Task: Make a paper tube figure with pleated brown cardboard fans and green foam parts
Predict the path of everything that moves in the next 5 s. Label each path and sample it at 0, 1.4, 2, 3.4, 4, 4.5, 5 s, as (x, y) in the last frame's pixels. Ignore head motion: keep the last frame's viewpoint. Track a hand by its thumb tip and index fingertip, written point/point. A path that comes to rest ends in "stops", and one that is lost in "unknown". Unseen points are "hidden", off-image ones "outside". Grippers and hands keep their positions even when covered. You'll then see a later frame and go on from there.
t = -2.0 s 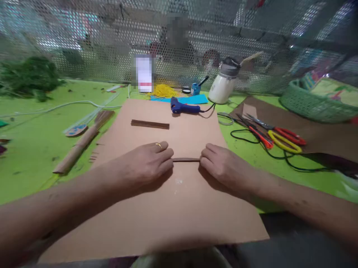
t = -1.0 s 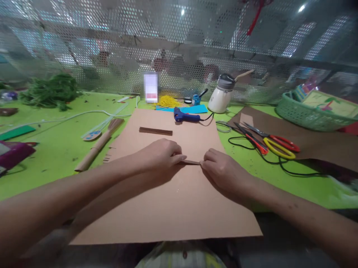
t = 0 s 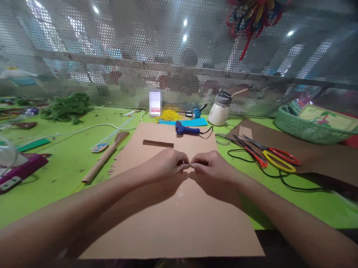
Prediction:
pleated brown cardboard piece: (189, 165) (190, 155) (187, 155) (187, 157) (185, 161) (184, 165) (186, 171)
left hand: (185, 166)/(188, 170) (181, 153)/(176, 159) (180, 144)/(178, 149) (190, 154)/(187, 163) (190, 157)/(187, 163) (191, 156)/(183, 162) (195, 165)/(186, 168)
right hand: (193, 165)/(191, 171) (204, 156)/(209, 164) (197, 160)/(196, 172) (192, 172)/(195, 184) (190, 171)/(193, 189) (185, 179)/(190, 191) (194, 164)/(194, 171)

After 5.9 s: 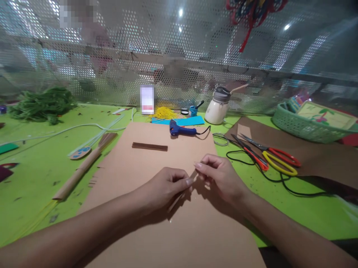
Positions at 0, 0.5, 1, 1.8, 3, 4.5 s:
pleated brown cardboard piece: (185, 188) (188, 173) (189, 169) (184, 191) (183, 178) (182, 172)
left hand: (196, 179)/(191, 193) (187, 179)/(186, 191) (187, 177)/(186, 187) (193, 183)/(193, 186) (189, 173)/(185, 175) (180, 162)/(174, 166)
right hand: (195, 164)/(203, 173) (205, 153)/(207, 162) (209, 148)/(210, 158) (200, 159)/(196, 165) (186, 178)/(190, 182) (190, 173)/(196, 179)

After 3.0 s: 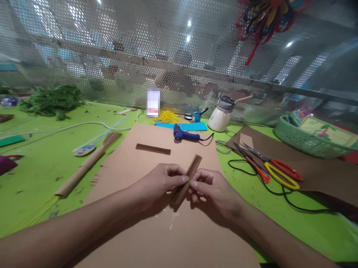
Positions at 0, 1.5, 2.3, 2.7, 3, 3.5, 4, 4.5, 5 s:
pleated brown cardboard piece: (186, 183) (186, 177) (186, 181) (184, 184) (180, 187) (178, 194) (179, 194) (178, 194) (181, 195)
left hand: (193, 178)/(189, 180) (184, 166)/(178, 170) (185, 167)/(183, 172) (188, 168)/(189, 165) (188, 169)/(182, 170) (189, 182)/(189, 177) (187, 174)/(179, 173) (185, 163)/(180, 175) (187, 181)/(181, 178)
right hand: (190, 183)/(193, 188) (193, 178)/(199, 185) (187, 189)/(193, 199) (188, 192)/(192, 202) (187, 195)/(192, 205) (186, 203)/(192, 211) (188, 202)/(193, 209) (188, 201)/(192, 207) (187, 202)/(190, 208)

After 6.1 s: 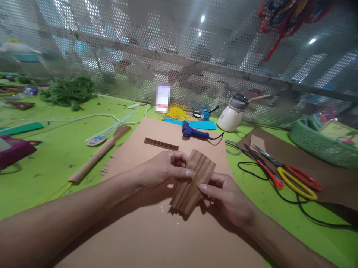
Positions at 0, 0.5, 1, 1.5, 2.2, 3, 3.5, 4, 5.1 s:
pleated brown cardboard piece: (192, 182) (191, 177) (193, 173) (193, 174) (198, 168) stops
left hand: (199, 176)/(191, 169) (193, 159)/(183, 163) (192, 160)/(188, 165) (192, 160)/(186, 165) (193, 161)/(191, 167) (189, 158)/(188, 164) (190, 159)/(186, 165) (190, 158)/(185, 165) (190, 160)/(188, 164)
right hand: (199, 187)/(200, 193) (199, 184)/(201, 189) (200, 179)/(204, 186) (200, 178)/(204, 188) (202, 178)/(202, 180) (200, 180)/(205, 185) (200, 180)/(204, 186) (199, 180)/(203, 184) (200, 180)/(202, 183)

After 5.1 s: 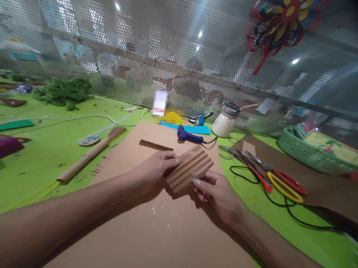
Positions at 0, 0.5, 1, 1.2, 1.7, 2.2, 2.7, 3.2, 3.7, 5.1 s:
right hand: (193, 181)/(195, 185) (193, 182)/(194, 184) (200, 172)/(200, 180) (201, 170)/(200, 180) (196, 176)/(196, 182) (191, 179)/(194, 185) stops

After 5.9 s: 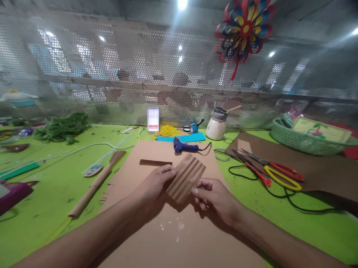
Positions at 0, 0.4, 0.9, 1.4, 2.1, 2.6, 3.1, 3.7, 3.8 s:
pleated brown cardboard piece: (186, 179) (186, 179) (185, 179) (181, 175) (178, 171) (178, 166) (174, 158) (157, 144) (157, 144)
scissors with red and yellow handles: (272, 169) (272, 169) (272, 169) (272, 169) (269, 165) (272, 168) (248, 172) (192, 181) (190, 182)
left hand: (179, 171)/(176, 177) (180, 172)/(178, 178) (186, 184)/(184, 175) (181, 178)/(179, 173) (181, 173)/(181, 170) (180, 171)/(179, 167) (175, 163)/(175, 159) (160, 151)/(160, 145) (160, 151)/(160, 144)
right hand: (190, 191)/(195, 195) (190, 192)/(195, 196) (191, 190)/(194, 194) (196, 182)/(198, 187) (270, 164)/(271, 163) (269, 170)/(268, 163) unknown

